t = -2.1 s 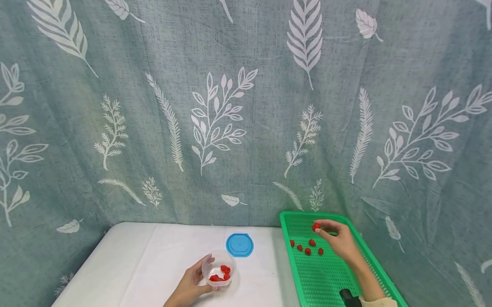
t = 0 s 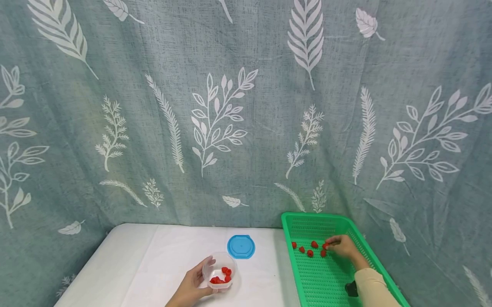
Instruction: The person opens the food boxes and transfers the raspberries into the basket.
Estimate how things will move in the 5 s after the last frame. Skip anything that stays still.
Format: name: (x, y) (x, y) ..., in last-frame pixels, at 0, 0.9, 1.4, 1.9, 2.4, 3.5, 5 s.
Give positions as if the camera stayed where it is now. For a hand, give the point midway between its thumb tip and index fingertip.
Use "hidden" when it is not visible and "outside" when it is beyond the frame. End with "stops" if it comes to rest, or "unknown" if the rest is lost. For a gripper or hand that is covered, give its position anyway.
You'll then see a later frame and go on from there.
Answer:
right hand: (329, 242) (325, 223) (285, 216) (237, 248) (227, 259) (228, 269) (226, 271)

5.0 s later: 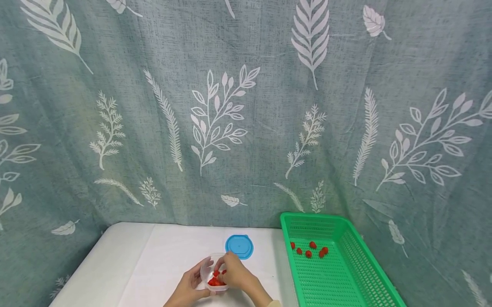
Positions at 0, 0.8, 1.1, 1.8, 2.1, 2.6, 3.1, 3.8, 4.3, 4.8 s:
red raspberry: (216, 274) (217, 252) (222, 255) (247, 255) (278, 243) (310, 218) (314, 225) (309, 244) (296, 243) (296, 243)
right hand: (224, 272) (222, 250) (228, 252) (251, 253) (281, 240) (311, 216) (315, 223) (313, 242) (311, 240) (296, 223)

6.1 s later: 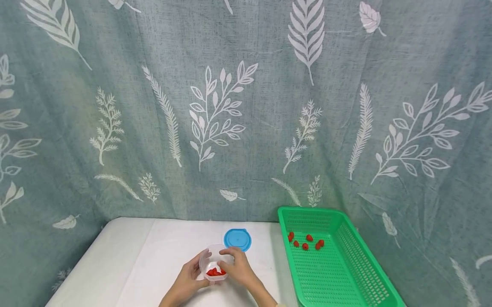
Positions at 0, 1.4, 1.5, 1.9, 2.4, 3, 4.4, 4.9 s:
right hand: (225, 255) (220, 268) (220, 267) (223, 266) (224, 267) (222, 263) (224, 245) (233, 242)

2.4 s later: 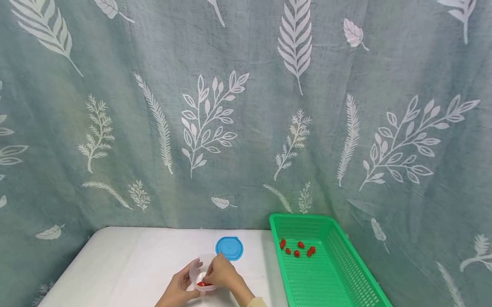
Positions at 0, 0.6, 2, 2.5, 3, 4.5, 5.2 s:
red raspberry: hidden hidden (211, 253) (217, 251) (230, 253) (300, 222) (300, 240)
right hand: (215, 275) (213, 272) (215, 253) (224, 249) (236, 252) (304, 222) (305, 235)

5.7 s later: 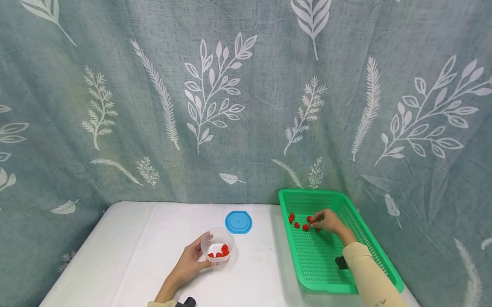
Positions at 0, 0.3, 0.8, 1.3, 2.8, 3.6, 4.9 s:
red raspberry: (312, 220) (317, 231) stops
right hand: (314, 221) (311, 211) (282, 196) (236, 230) (219, 246) (225, 245) (221, 238)

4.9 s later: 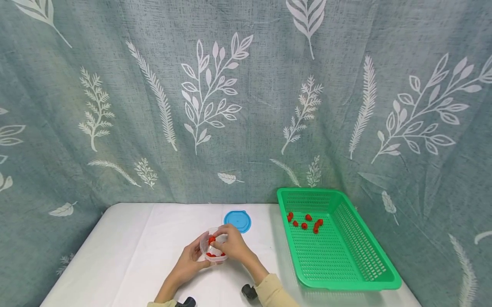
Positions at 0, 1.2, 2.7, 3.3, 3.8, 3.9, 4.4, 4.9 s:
red raspberry: (212, 240) (225, 241) (288, 216) (308, 200) (309, 199) (310, 200) (309, 206) (298, 215)
right hand: (220, 238) (231, 239) (290, 216) (310, 199) (312, 198) (312, 198) (311, 205) (301, 213)

